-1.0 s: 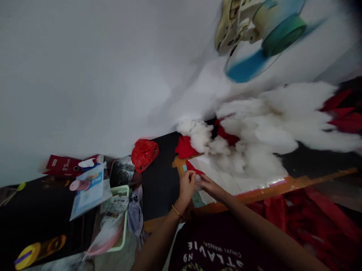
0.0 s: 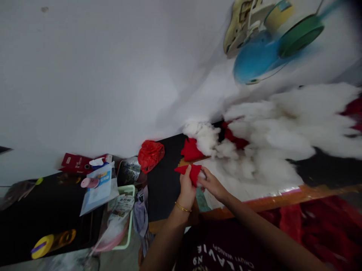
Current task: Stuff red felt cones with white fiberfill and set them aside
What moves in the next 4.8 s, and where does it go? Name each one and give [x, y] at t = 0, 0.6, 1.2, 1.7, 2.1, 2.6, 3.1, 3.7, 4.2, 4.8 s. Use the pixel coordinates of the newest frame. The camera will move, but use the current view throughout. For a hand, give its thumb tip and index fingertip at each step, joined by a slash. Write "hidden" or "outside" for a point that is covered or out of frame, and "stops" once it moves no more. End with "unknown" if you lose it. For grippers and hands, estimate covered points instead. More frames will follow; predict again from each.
red felt cone: [191, 172] [199, 169] [201, 169] [205, 172] [201, 171] [216, 179] [219, 184] [219, 176] [222, 174] [215, 168]
white fiberfill tuft: hidden hidden hidden hidden [211, 176] hidden hidden hidden hidden [222, 176]
left hand: [192, 165]/[190, 164] [210, 172]/[200, 159] [207, 166]/[204, 162] [199, 162]/[204, 161] [198, 162]/[202, 163] [221, 174]/[213, 165] [218, 174]/[217, 171] [222, 169]/[221, 169] [219, 172]/[220, 168] [213, 165]/[215, 167]
right hand: [198, 178]/[196, 168] [208, 186]/[198, 177] [212, 189]/[202, 174] [214, 186]/[205, 175] [216, 188]/[210, 180] [227, 192]/[220, 188] unknown

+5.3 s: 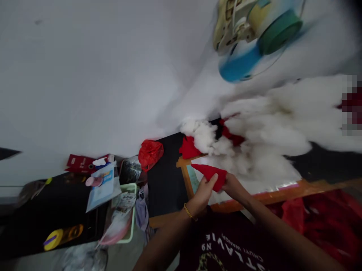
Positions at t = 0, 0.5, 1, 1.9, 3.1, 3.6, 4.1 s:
red felt cone: [212, 175] [205, 176] [214, 170] [209, 176] [210, 180] [212, 179] [201, 171]
left hand: [216, 174]/[217, 173] [206, 173]/[211, 174] [206, 171]/[205, 167] [211, 174]/[208, 168] [203, 168]/[205, 164] [209, 172]/[203, 164] [194, 163]/[202, 163]
right hand: [215, 182]/[212, 182] [216, 178]/[215, 175] [218, 176]/[214, 172] [213, 191]/[208, 187] [213, 193]/[203, 183] unknown

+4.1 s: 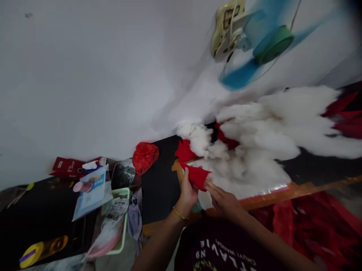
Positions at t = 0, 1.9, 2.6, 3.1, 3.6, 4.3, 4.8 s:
red felt cone: [197, 176] [189, 180] [183, 180] [193, 182] [192, 177] [194, 176] [201, 179]
white fiberfill tuft: hidden [195, 181] [189, 180] [193, 184] [198, 188] [198, 186] [205, 187]
left hand: [191, 168]/[198, 168] [186, 175]/[190, 173] [179, 176]/[183, 173] [190, 180]/[197, 175] [193, 188]/[189, 178] [193, 181]/[193, 174] [201, 180]/[200, 175]

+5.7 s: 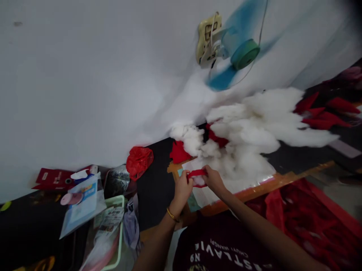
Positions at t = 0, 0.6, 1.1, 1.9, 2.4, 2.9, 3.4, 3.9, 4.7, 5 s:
red felt cone: [197, 175] [199, 176] [199, 179] [201, 175] [199, 170] [194, 173] [197, 172] [197, 170] [196, 168] [194, 169]
left hand: [191, 179]/[190, 173] [193, 178]/[195, 178] [192, 181]/[193, 178] [199, 179]/[196, 169] [194, 179]/[197, 174] [197, 169]/[193, 167] [199, 167]/[195, 164] unknown
right hand: [204, 176]/[201, 171] [202, 179]/[199, 171] [207, 181]/[204, 174] [206, 179]/[207, 176] [206, 178]/[206, 174] [202, 181]/[199, 173] [202, 172]/[200, 165] [203, 176]/[202, 172] [204, 183]/[199, 181] [207, 180]/[201, 176]

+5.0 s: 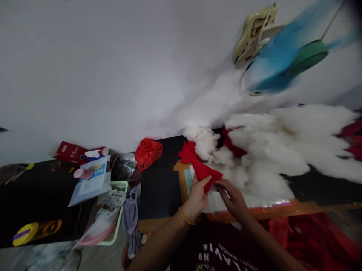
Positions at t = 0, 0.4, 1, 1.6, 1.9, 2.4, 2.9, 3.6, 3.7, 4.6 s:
red felt cone: [206, 174] [208, 179] [202, 178] [201, 179] [200, 178] [200, 177] [201, 177] [203, 180] [204, 179] [197, 172]
white fiberfill tuft: hidden hidden [209, 181] [207, 183] [206, 182] [206, 179] [209, 178] [210, 183] [211, 183] [204, 174]
left hand: [212, 177]/[206, 169] [207, 168]/[207, 170] [197, 167]/[202, 169] [199, 168]/[204, 171] unknown
right hand: [219, 189]/[212, 183] [212, 189]/[206, 184] [213, 188]/[211, 184] [210, 182]/[207, 179] [210, 183]/[208, 177] [212, 179]/[212, 174] [210, 183]/[208, 176] [213, 181]/[211, 181] [214, 181]/[211, 180] [215, 179]/[213, 176]

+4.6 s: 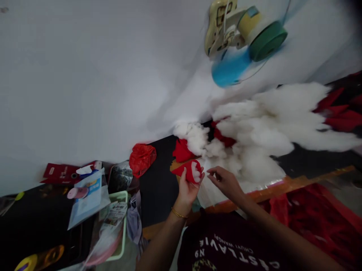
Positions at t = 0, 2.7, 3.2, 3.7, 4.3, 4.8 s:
red felt cone: hidden hidden hidden [180, 151] [177, 182] [179, 184]
right hand: [207, 175]/[206, 173] [206, 166]/[203, 164] [187, 158]/[184, 157] [183, 159]/[181, 158] [178, 176]/[174, 177] [205, 158]/[204, 157]

